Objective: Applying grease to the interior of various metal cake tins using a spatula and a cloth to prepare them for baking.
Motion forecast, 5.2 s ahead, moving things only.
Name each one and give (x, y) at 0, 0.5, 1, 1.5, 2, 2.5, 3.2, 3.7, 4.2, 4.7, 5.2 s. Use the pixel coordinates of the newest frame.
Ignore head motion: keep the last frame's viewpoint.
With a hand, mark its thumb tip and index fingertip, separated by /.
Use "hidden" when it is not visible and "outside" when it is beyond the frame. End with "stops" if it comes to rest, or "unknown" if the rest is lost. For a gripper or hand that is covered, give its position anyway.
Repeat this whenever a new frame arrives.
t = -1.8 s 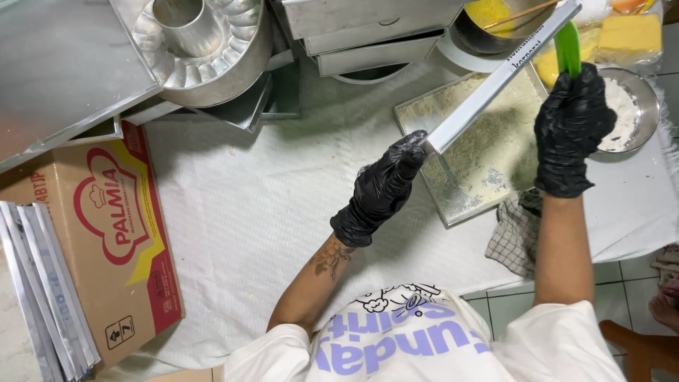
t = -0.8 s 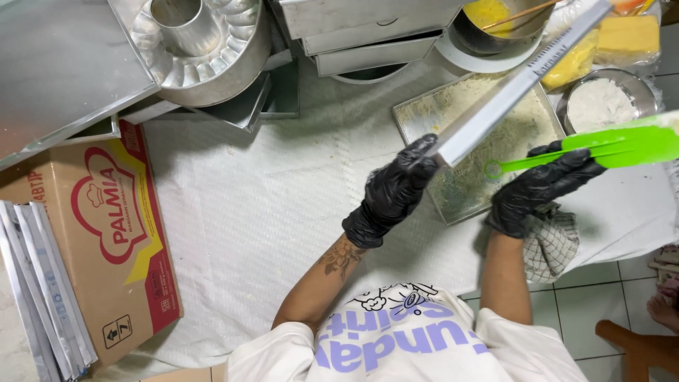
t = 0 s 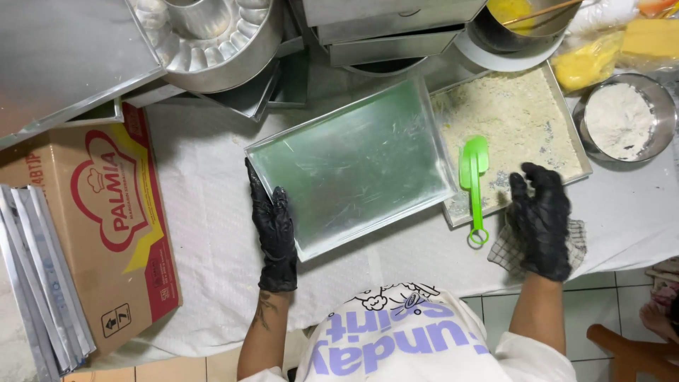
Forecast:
shallow rectangular metal baking tin: (350, 168) (346, 191) (365, 182) (350, 187) (349, 174) (363, 174) (354, 182) (354, 184) (357, 183) (351, 187) (350, 190)
grey checkered cloth: (515, 246) (537, 233) (320, 176) (327, 215) (356, 217) (319, 167) (343, 214) (414, 197) (331, 176) (398, 165) (381, 190)
left hand: (279, 183)/(253, 167) (272, 198)/(261, 179) (273, 180)/(272, 176) (269, 173)/(267, 165) (275, 179)/(265, 164) (270, 176)/(266, 165) (275, 172)/(262, 157) (271, 168)/(263, 165) (270, 172)/(268, 164) (273, 172)/(261, 159) (297, 157)/(286, 133)
right hand: (508, 178)/(520, 165) (542, 222)/(537, 188) (292, 189)/(282, 164) (293, 248)/(281, 210) (342, 224)/(328, 209) (310, 196)/(294, 165) (349, 211)/(327, 218) (386, 196)/(371, 199) (264, 165)/(288, 155) (358, 145)/(379, 144) (360, 172)/(358, 157)

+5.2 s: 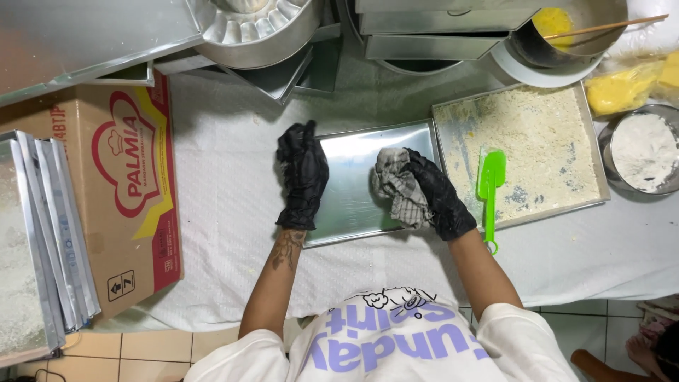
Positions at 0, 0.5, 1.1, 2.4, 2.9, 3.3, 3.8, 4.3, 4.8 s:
shallow rectangular metal baking tin: (366, 185) (375, 165) (365, 185) (365, 124) (381, 133) (382, 125) (371, 132) (433, 103) (60, 30)
grey checkered cloth: (401, 189) (385, 183) (410, 149) (406, 142) (434, 128) (371, 202) (416, 254) (428, 292) (428, 292)
left hand: (318, 145)/(310, 119) (359, 134)/(357, 123) (356, 133)/(353, 122) (329, 176)/(316, 154) (337, 183)/(330, 163) (338, 184)/(328, 161) (318, 191)/(309, 165) (348, 191)/(333, 173) (77, 71)/(27, 36)
right hand: (383, 168)/(381, 152) (356, 197)/(350, 168) (380, 164)/(382, 128) (352, 137)/(384, 92) (405, 119)/(427, 72) (368, 210)/(368, 182) (396, 208)/(392, 181) (408, 184)/(413, 160) (381, 187)/(374, 170)

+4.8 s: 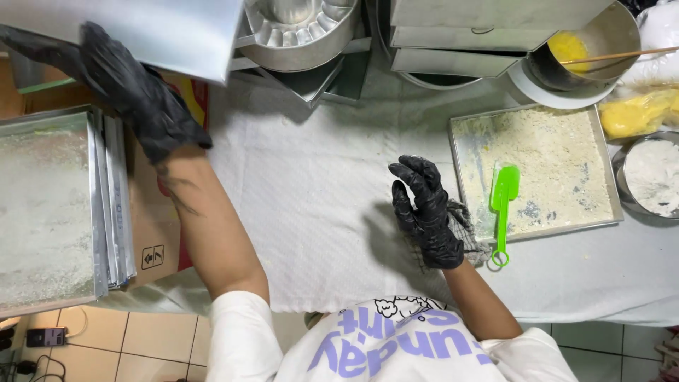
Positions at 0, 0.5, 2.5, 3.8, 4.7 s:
shallow rectangular metal baking tin: (45, 212) (45, 212) (279, 168) (389, 189) (402, 173)
green spatula: (503, 206) (503, 206) (503, 206) (503, 206) (455, 160)
left hand: (137, 64)/(103, 31) (54, 6)/outside (239, 380)/(268, 370) (308, 161)/(295, 132) (334, 145)/(319, 127)
right hand: (400, 184)/(395, 167) (409, 187)/(400, 170) (393, 145)/(389, 123) (476, 252)/(476, 236) (457, 176)/(463, 168)

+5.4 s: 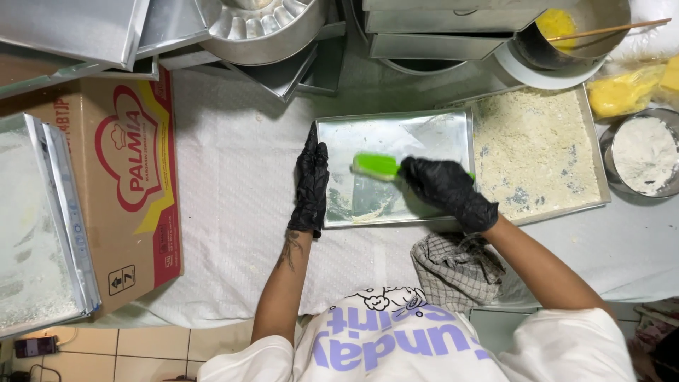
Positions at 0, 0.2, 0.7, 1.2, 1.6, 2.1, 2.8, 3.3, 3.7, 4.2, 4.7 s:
green spatula: (393, 168) (377, 136) (383, 154) (364, 168) (404, 134) (352, 130) (366, 198) (357, 184) (346, 138) (333, 203) (339, 179)
left hand: (319, 144)/(310, 124) (304, 137)/(307, 125) (323, 140)/(314, 124) (315, 145)/(312, 130) (320, 143)/(308, 125) (319, 149)/(313, 131) (314, 143)/(310, 129) (310, 144)/(304, 129) (308, 145)/(307, 129) (316, 146)/(315, 130) (309, 145)/(306, 126)
right hand: (404, 182)/(404, 177) (384, 150)/(384, 133) (386, 175)/(385, 160) (371, 181)/(373, 166) (406, 149)/(412, 123) (355, 147)/(359, 130) (372, 192)/(374, 188) (355, 192)/(356, 171) (346, 147)/(349, 125) (342, 212)/(340, 199) (345, 187)/(341, 172)

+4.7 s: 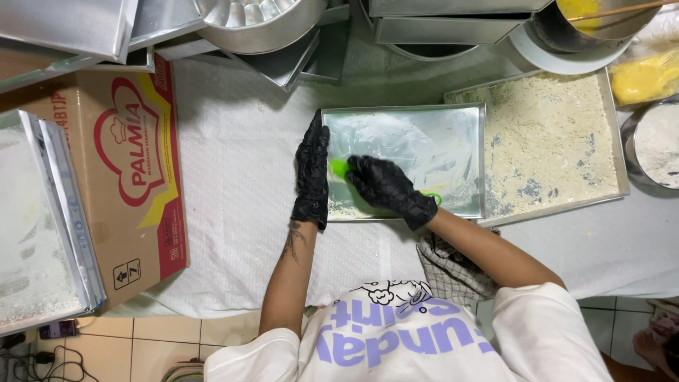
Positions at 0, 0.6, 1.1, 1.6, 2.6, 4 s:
green spatula: (346, 170) (348, 173) (344, 194) (350, 164) (384, 163) (395, 151)
left hand: (315, 135)/(312, 115) (334, 134)/(322, 117) (329, 135)/(320, 118) (332, 131)/(321, 117) (342, 137)/(331, 119) (341, 135)/(330, 118)
right hand: (352, 178)/(348, 163) (353, 179)/(352, 161) (353, 202)/(352, 188) (350, 174)/(352, 163) (391, 179)/(387, 154) (397, 176)/(393, 144)

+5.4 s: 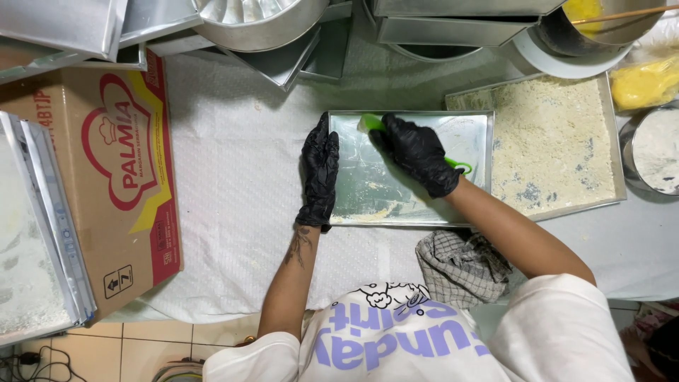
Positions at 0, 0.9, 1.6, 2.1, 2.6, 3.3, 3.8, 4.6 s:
shallow rectangular metal baking tin: (406, 170) (409, 168) (408, 171) (410, 167) (432, 183) (425, 163) (435, 165) (427, 160)
green spatula: (378, 125) (358, 190) (392, 122) (538, 147) (603, 140) (579, 124) (517, 138) (435, 117)
left hand: (339, 131)/(328, 117) (335, 128)/(328, 116) (335, 133)/(328, 117) (404, 115)/(408, 98) (351, 152)/(363, 134) (417, 217)/(400, 196) (371, 153)/(354, 130) (368, 140)/(365, 125)
right hand: (373, 150)/(378, 124) (364, 194)/(356, 173) (401, 138)/(398, 111) (532, 132)/(533, 132) (607, 124)/(608, 146) (577, 113)/(577, 120) (505, 141)/(532, 131) (429, 128)/(449, 110)

